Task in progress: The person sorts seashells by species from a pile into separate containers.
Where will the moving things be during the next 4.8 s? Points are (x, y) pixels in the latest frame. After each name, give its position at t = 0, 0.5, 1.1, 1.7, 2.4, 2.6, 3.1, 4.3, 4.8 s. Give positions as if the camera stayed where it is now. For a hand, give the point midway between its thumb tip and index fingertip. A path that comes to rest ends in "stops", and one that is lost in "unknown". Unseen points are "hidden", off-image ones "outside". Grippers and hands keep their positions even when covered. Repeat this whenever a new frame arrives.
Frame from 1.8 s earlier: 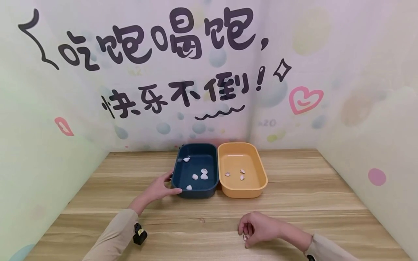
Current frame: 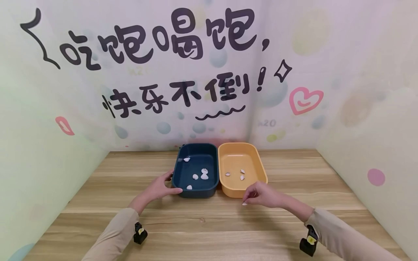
small white seashell: (244, 204) (247, 181) (250, 165) (249, 160) stops
right hand: (243, 203) (246, 182) (251, 164) (252, 154) (244, 160) (237, 165) (215, 182) (198, 219) (200, 220)

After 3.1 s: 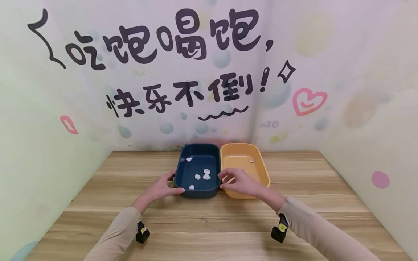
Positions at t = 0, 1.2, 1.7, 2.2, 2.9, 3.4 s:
small brownish seashell: (204, 220) (204, 220) (204, 219) (204, 219) (220, 201) (232, 182)
right hand: (218, 183) (200, 219) (202, 220) (204, 219) (219, 201) (231, 182)

